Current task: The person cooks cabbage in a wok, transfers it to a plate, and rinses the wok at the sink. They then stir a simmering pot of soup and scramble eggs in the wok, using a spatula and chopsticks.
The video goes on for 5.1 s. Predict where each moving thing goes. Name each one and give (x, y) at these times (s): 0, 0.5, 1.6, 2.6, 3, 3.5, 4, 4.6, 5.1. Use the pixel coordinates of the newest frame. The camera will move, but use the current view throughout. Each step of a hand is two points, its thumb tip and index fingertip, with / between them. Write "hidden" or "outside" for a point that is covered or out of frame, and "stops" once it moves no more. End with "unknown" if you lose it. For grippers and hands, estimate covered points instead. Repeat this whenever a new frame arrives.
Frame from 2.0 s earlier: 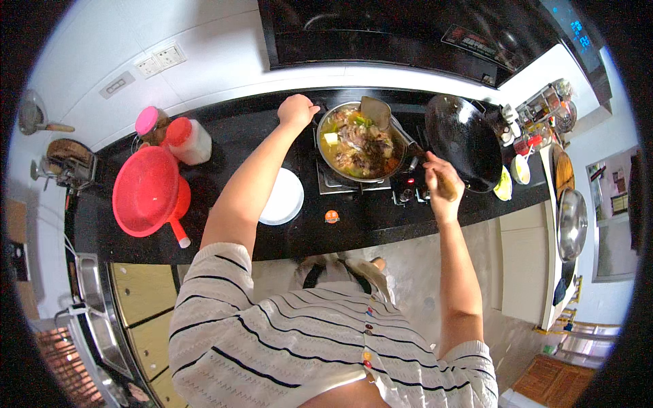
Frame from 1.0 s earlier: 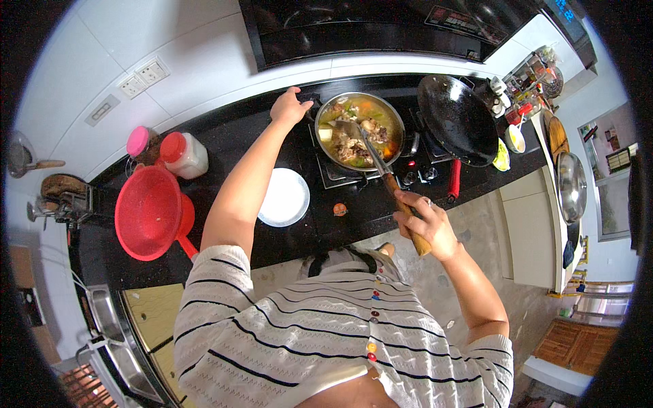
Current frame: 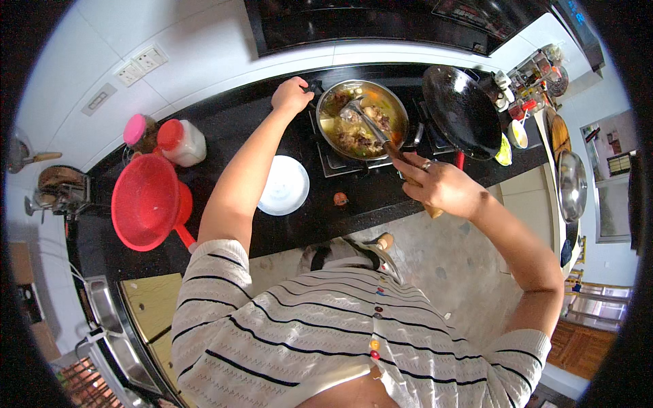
metal spatula with wooden handle: (388, 146) (418, 176) (415, 140) (421, 148) (415, 128) (428, 135) (384, 134) (380, 153) (389, 158)
green and white cloth: hidden hidden (280, 86) (259, 120) (308, 95) (302, 94) (305, 101) stops
left hand: (312, 95)/(304, 88) (312, 95)/(305, 87) (307, 92)/(299, 100) (261, 131)/(249, 121) (324, 86)/(316, 84) (309, 95)/(295, 86) (313, 99)/(300, 91) stops
right hand: (424, 193)/(416, 185) (447, 233)/(440, 226) (420, 170)/(418, 163) (438, 188)/(436, 183) (425, 153)/(426, 148) (445, 167)/(447, 164) (407, 182)/(396, 172) (415, 210)/(407, 203) (424, 219)/(417, 212)

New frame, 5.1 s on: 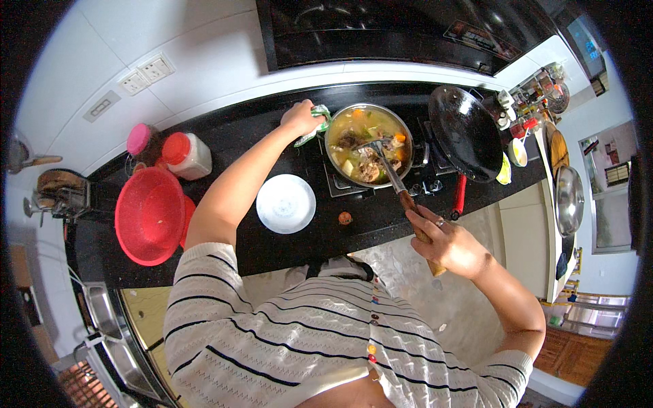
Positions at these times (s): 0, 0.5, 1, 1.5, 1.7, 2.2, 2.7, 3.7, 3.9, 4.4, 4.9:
metal spatula with wooden handle: (399, 188) (416, 174) (403, 215) (429, 198) (436, 177) (418, 177) (433, 175) (425, 174) (432, 167) (425, 171) (429, 173)
right hand: (429, 247)/(423, 241) (442, 228)/(438, 221) (418, 260)/(417, 253) (446, 244)/(447, 240) (443, 219)/(444, 213) (417, 225)/(417, 214) (440, 207)/(443, 203) (427, 214)/(430, 208) (439, 196)/(444, 193) (429, 199)/(432, 194) (437, 200)/(439, 197)

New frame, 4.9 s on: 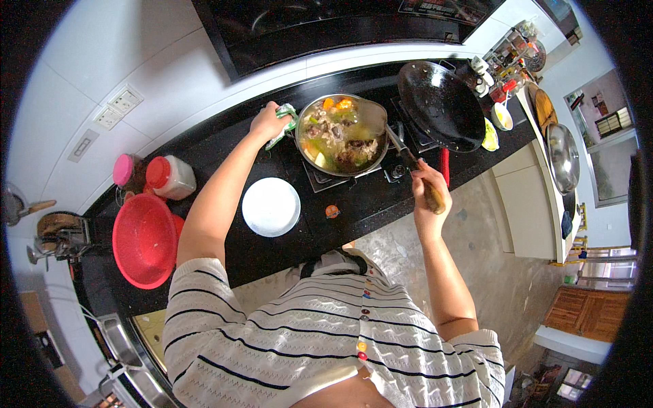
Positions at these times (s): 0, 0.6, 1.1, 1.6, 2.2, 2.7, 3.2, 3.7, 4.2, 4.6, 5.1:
metal spatula with wooden handle: (403, 152) (401, 146) (406, 149) (368, 161) (371, 161) (403, 167) (394, 189) (394, 159) (394, 167) (379, 157) (373, 156)
right hand: (417, 177)/(418, 174) (418, 168)/(417, 164) (426, 180)/(426, 178) (378, 217)/(378, 207) (386, 214)/(382, 203) (420, 209)/(419, 202) (415, 244)/(409, 233) (411, 207)/(407, 197) (411, 216)/(408, 207) (396, 200)/(395, 194) (398, 194)/(400, 190)

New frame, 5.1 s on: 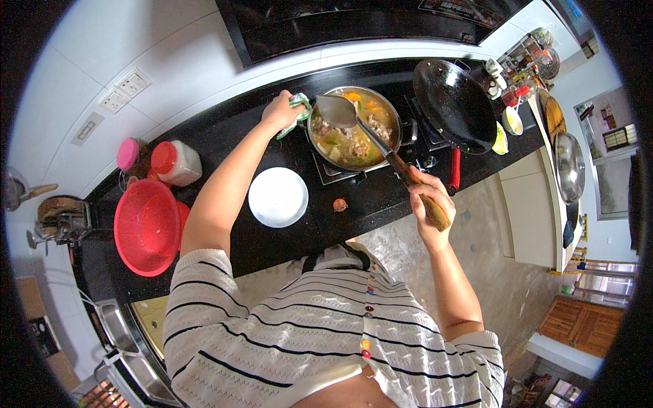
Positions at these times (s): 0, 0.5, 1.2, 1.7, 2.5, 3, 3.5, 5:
metal spatula with wooden handle: (388, 153) (394, 172) (480, 141) (464, 121) (464, 134) (476, 134) (485, 138) (483, 138)
green and white cloth: (299, 110) (298, 111) (285, 109) (220, 185) (270, 147) (290, 152) (299, 158) (299, 158)
left hand: (305, 107)/(288, 101) (302, 107)/(288, 100) (278, 117)/(277, 101) (223, 191)/(208, 185) (266, 153)/(265, 138) (284, 163)/(277, 148) (406, 169)/(395, 153) (403, 168)/(394, 162)
right hand: (411, 193)/(413, 189) (407, 220)/(409, 215) (498, 161)/(495, 159) (487, 139)/(485, 135) (476, 141)/(479, 142) (490, 138)/(491, 139) (494, 145)/(496, 144) (496, 143)/(497, 143)

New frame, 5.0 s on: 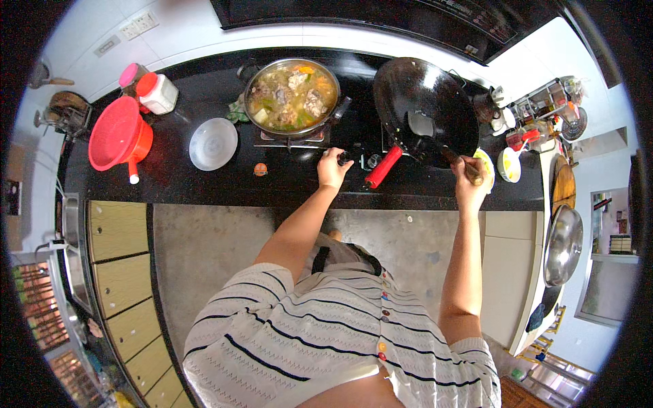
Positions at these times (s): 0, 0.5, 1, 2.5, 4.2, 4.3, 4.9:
metal spatula with wooden handle: (445, 150) (446, 153) (472, 146) (461, 122) (473, 119) (466, 115) (465, 115)
black stove knob: (343, 158) (343, 158) (356, 162) (356, 162) (356, 162) (356, 162) hidden
left hand: (351, 163)/(342, 152) (351, 162)/(340, 152) (351, 158)/(347, 150) (381, 170)/(377, 157) (383, 168)/(380, 155) (383, 169)/(380, 155) (372, 162)/(372, 148)
right hand: (460, 159)/(463, 161) (463, 163)/(465, 163) (480, 148)/(483, 147) (463, 121)/(466, 122) (474, 116)/(478, 117) (471, 115)/(475, 116) (472, 111)/(474, 112)

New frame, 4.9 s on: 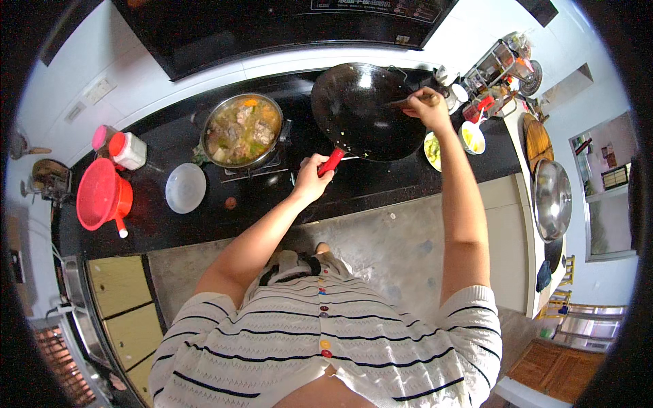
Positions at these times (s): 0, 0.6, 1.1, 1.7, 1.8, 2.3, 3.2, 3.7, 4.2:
metal spatula with wooden handle: (402, 104) (414, 114) (414, 109) (408, 110) (411, 109) (416, 113) (392, 152) (402, 142) (402, 142)
brown jug: (432, 85) (432, 85) (432, 85) (432, 85) (432, 85) (432, 85) (432, 85) (432, 85) (435, 103)
left hand: (329, 171)/(325, 159) (327, 171)/(324, 159) (328, 171)/(324, 159) (328, 172)/(325, 160) (326, 173)/(322, 162) (332, 178)/(326, 165) (380, 152)/(380, 143) (435, 116)/(433, 107) (435, 90)/(428, 97)
right hand: (410, 98)/(412, 98) (422, 98)/(426, 100) (420, 111)/(422, 108) (415, 103)/(418, 101) (416, 98)/(419, 98) (420, 98)/(423, 98) (391, 191)/(381, 184) (440, 104)/(442, 100) (431, 102)/(429, 112)

